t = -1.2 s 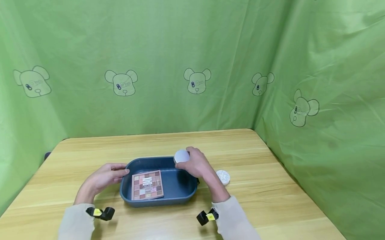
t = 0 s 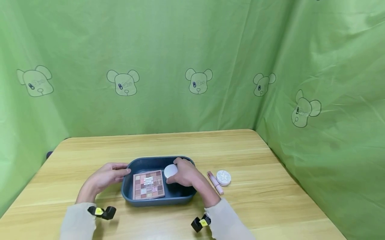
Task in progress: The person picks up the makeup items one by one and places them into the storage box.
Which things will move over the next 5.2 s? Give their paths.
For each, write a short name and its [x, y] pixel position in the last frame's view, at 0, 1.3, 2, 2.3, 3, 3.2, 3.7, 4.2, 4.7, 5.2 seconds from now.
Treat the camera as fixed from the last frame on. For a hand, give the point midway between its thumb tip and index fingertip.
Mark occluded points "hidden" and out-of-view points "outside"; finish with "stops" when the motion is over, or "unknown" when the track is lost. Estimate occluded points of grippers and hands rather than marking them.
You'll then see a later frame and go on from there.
right hand: [180, 171] [181, 173] [179, 173] [179, 172] [180, 169] [183, 165] [192, 157] [203, 155] [215, 158] [224, 164]

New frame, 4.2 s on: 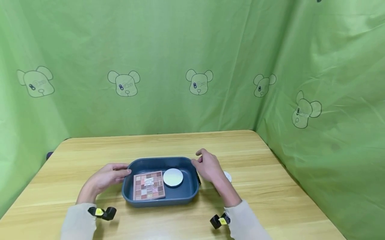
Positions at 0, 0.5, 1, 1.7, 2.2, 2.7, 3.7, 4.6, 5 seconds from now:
small white patterned compact: [226, 177] [226, 177] [226, 177] [224, 179] [224, 177] [223, 176] [216, 161] [201, 164] [192, 167]
right hand: [203, 156] [215, 159] [224, 165] [228, 178] [229, 177] [229, 174] [223, 159] [207, 160] [199, 164]

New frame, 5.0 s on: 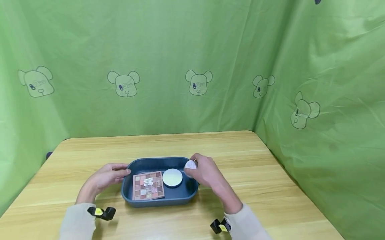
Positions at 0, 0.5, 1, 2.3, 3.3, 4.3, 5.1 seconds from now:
small white patterned compact: [191, 167] [183, 172] [179, 179] [178, 189] stops
right hand: [198, 164] [189, 169] [185, 176] [183, 187] [184, 186] [190, 165] [203, 159]

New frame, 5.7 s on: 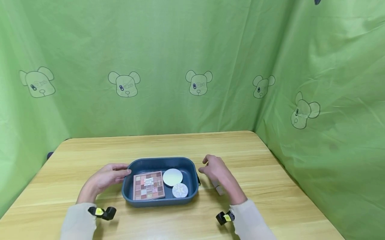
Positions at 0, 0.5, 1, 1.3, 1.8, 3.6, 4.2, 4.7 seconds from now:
pink lip gloss tube: [217, 185] [217, 185] [217, 185] [216, 184] [216, 183] [209, 167] [206, 165] [198, 168]
right hand: [211, 165] [216, 170] [219, 177] [220, 181] [222, 179] [216, 162] [213, 160] [205, 162]

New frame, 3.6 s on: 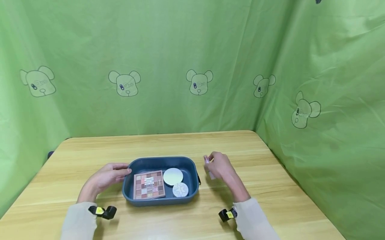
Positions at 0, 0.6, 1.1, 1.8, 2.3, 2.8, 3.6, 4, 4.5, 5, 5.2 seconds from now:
pink lip gloss tube: [209, 167] [206, 165] [198, 167] [186, 174] [184, 174] [186, 172] [187, 175] [186, 176] hidden hidden hidden
right hand: [216, 162] [213, 160] [205, 162] [193, 168] [191, 170] [192, 167] [194, 168] [193, 170] [194, 174] [194, 177] [194, 177]

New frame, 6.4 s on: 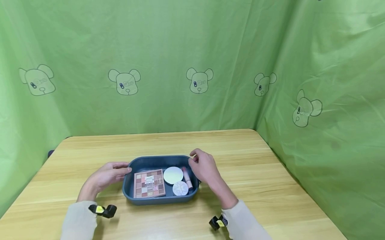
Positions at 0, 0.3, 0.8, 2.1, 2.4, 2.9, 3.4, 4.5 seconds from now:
black lipstick tube: [200, 181] [200, 181] [200, 181] [200, 177] [200, 177] [200, 176] [200, 172] [200, 167]
right hand: [200, 156] [204, 155] [207, 159] [208, 171] [208, 172] [208, 172] [208, 170] [209, 164]

